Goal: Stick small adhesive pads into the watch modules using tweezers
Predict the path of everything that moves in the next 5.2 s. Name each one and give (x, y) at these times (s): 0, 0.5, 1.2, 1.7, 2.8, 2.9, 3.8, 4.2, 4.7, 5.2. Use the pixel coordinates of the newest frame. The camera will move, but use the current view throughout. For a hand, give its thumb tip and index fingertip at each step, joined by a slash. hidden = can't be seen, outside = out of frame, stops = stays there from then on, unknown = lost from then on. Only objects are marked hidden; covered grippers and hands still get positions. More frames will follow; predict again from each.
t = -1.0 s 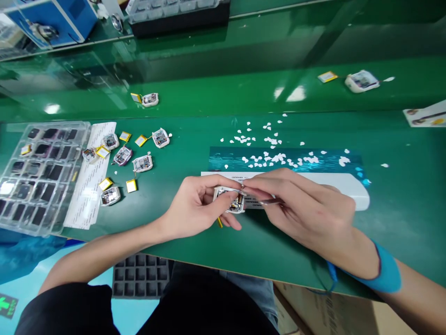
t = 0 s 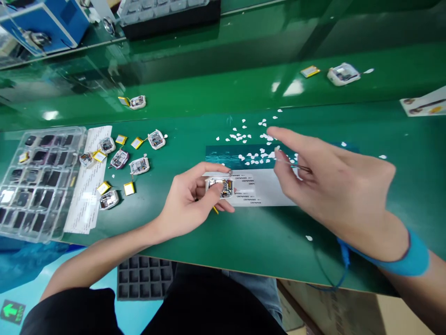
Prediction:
metal tweezers: (296, 166) (258, 201) (256, 208) (242, 225) (346, 196) (371, 170) (298, 169) (335, 155) (314, 173) (311, 172)
white watch module with yellow battery: (220, 187) (226, 195) (226, 194) (226, 199) (232, 202) (231, 202) (231, 199) (233, 204) (246, 209) (247, 210)
left hand: (231, 187)/(230, 178) (237, 198)/(226, 185) (238, 197)/(226, 185) (238, 199)/(224, 196) (245, 207)/(234, 204) (241, 205)/(237, 204) (232, 198)/(232, 201) (246, 204)/(245, 202) (252, 223)/(267, 202) (252, 223)/(268, 207)
right hand: (278, 158)/(263, 146) (266, 181)/(241, 179) (263, 189)/(236, 181) (250, 204)/(236, 191) (295, 167)/(277, 186) (337, 146)/(294, 176) (271, 181)/(268, 190) (297, 165)/(288, 180) (262, 187)/(260, 204) (259, 184)/(260, 211)

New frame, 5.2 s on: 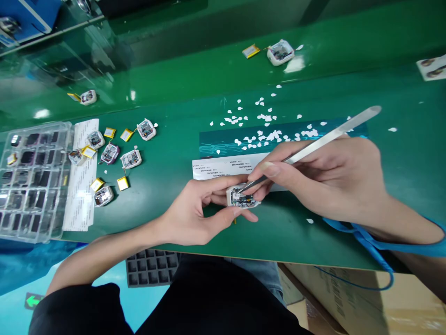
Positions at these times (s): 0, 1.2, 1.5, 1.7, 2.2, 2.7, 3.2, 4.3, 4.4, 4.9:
metal tweezers: (310, 149) (340, 182) (281, 151) (259, 159) (249, 154) (254, 149) (250, 153) (284, 200) (279, 207) (260, 218)
white watch module with yellow battery: hidden hidden hidden (222, 176) (205, 176) (204, 181) (206, 181) (177, 138) (185, 149) (170, 155)
left hand: (248, 210)/(264, 192) (238, 193)/(256, 185) (212, 182)/(221, 177) (207, 183)/(216, 179) (211, 186)/(216, 183) (210, 184)/(217, 179) (206, 182)/(211, 179) (192, 138)/(194, 150) (200, 145)/(197, 154) (202, 153)/(183, 163)
right hand: (252, 168)/(255, 197) (277, 168)/(255, 179) (250, 154)/(231, 142) (237, 163)/(221, 152) (232, 157)/(217, 157) (235, 151)/(219, 149) (233, 154)/(218, 157) (261, 180)/(241, 165) (263, 191)/(235, 174) (248, 190)/(216, 183)

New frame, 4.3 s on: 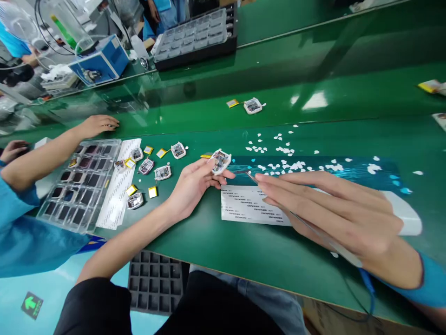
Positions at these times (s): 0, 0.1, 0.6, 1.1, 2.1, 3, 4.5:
metal tweezers: (303, 220) (299, 225) (282, 232) (283, 235) (281, 219) outside (359, 90)
white watch module with yellow battery: (220, 162) (229, 170) (220, 172) (221, 175) (227, 172) (189, 105) (189, 105)
blue film strip with white scraps: (310, 168) (310, 168) (310, 168) (310, 168) (310, 168) (333, 172) (276, 137)
left hand: (222, 161)/(221, 171) (229, 168)/(224, 175) (231, 174)/(212, 181) (233, 178)/(214, 185) (232, 175)/(224, 164) (252, 186)/(262, 182) (252, 162)/(259, 150)
right hand: (283, 203)/(267, 186) (284, 212)/(262, 193) (270, 211)/(247, 197) (261, 214)/(243, 208) (256, 200)/(243, 186) (431, 128)/(390, 142) (332, 83)/(317, 97)

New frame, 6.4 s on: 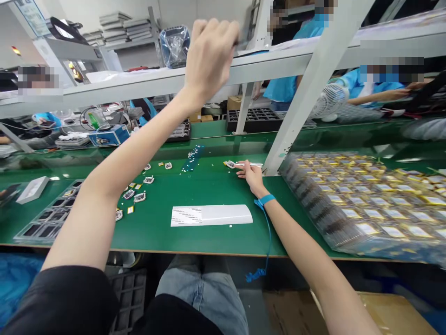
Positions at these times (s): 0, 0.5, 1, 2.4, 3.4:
metal tweezers: (249, 165) (253, 165) (251, 167) (225, 185) (228, 180)
blue sheet of black adhesive pads: (245, 28) (207, 184) (206, 192) (205, 184) (211, 198)
left hand: (238, 51)/(234, 59) (186, 199)/(191, 203) (173, 195)/(177, 202) (220, 199)/(230, 200) (180, 197)/(188, 197)
right hand: (237, 162)/(236, 162) (243, 160)/(242, 163) (244, 161)/(241, 166) (210, 179)/(217, 193) (220, 180)/(228, 186)

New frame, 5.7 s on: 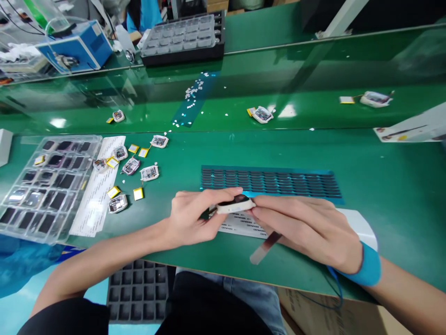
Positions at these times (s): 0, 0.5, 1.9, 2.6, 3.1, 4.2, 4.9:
metal tweezers: (268, 244) (262, 218) (260, 206) (257, 206) (243, 220) (335, 160) (314, 191)
white watch module with yellow battery: (236, 205) (231, 191) (237, 201) (235, 198) (232, 195) (251, 222) (257, 225)
left hand: (228, 204)/(240, 200) (231, 194)/(240, 183) (244, 197)/(234, 191) (244, 199)/(233, 193) (243, 202)/(226, 198) (253, 229)/(248, 225) (250, 230)/(245, 229)
right hand: (257, 218)/(244, 210) (253, 194)/(235, 194) (260, 187)/(245, 187) (262, 187)/(239, 180) (259, 204)/(232, 192) (297, 161)/(267, 188) (294, 186)/(290, 217)

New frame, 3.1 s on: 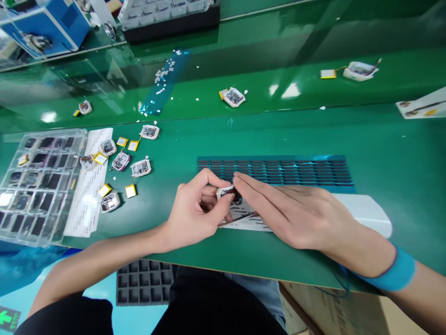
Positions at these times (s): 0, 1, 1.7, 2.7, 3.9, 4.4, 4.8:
metal tweezers: (242, 218) (359, 145) (324, 181) (330, 178) (317, 178) (318, 181) (378, 159)
white watch module with yellow battery: (228, 194) (244, 224) (253, 227) (247, 205) (246, 205) (244, 205) (248, 213)
white label backing sheet: (300, 214) (300, 214) (300, 214) (300, 214) (300, 214) (300, 214) (289, 217)
left hand: (242, 197)/(224, 193) (253, 228)/(248, 222) (250, 226)/(245, 223) (246, 216)/(258, 194) (247, 216)/(255, 191) (245, 214)/(253, 194) (244, 219)/(256, 214)
right hand: (260, 198)/(229, 187) (308, 149)/(270, 181) (301, 176)/(294, 210) (284, 176)/(268, 209) (278, 175)/(265, 209) (277, 181)/(266, 211) (351, 157)/(328, 158)

